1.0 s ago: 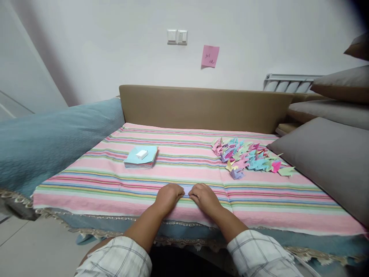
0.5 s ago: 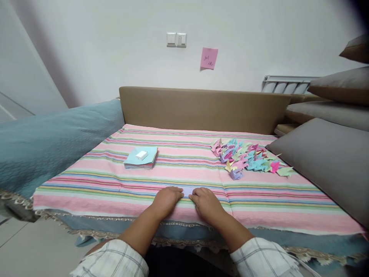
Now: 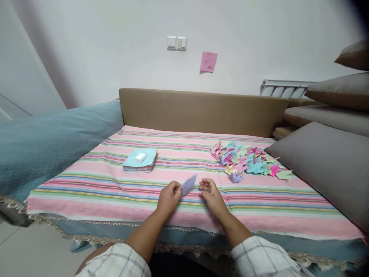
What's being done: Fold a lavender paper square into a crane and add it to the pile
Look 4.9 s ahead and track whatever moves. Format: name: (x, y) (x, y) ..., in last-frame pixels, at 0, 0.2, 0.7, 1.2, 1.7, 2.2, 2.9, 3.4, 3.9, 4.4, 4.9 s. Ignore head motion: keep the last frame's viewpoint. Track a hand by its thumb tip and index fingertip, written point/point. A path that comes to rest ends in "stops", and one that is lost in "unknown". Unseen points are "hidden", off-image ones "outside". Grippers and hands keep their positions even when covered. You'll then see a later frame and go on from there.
folded lavender paper: (188, 185) (189, 189) (189, 197) (189, 200) (189, 204) stops
left hand: (181, 189)/(182, 193) (187, 189)/(184, 193) (189, 192)/(185, 195) (184, 198)/(188, 199) (187, 206)/(189, 206) (186, 207)/(188, 208) (187, 207)/(189, 206) (187, 207)/(189, 205) (187, 209)/(193, 200) (187, 209)/(193, 200) (185, 207)/(189, 199)
right hand: (200, 191)/(199, 181) (191, 191)/(189, 188) (190, 193)/(190, 192) (195, 198)/(190, 199) (192, 197)/(188, 195) (192, 197)/(185, 192) (191, 192)/(185, 185) (188, 189)/(188, 189) (189, 190)/(190, 185) (186, 179)/(187, 177) (196, 201)/(190, 201)

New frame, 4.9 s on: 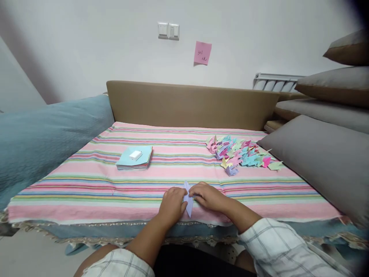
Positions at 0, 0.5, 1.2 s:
left hand: (184, 202)/(187, 195) (186, 211)/(187, 196) (186, 202)/(187, 197)

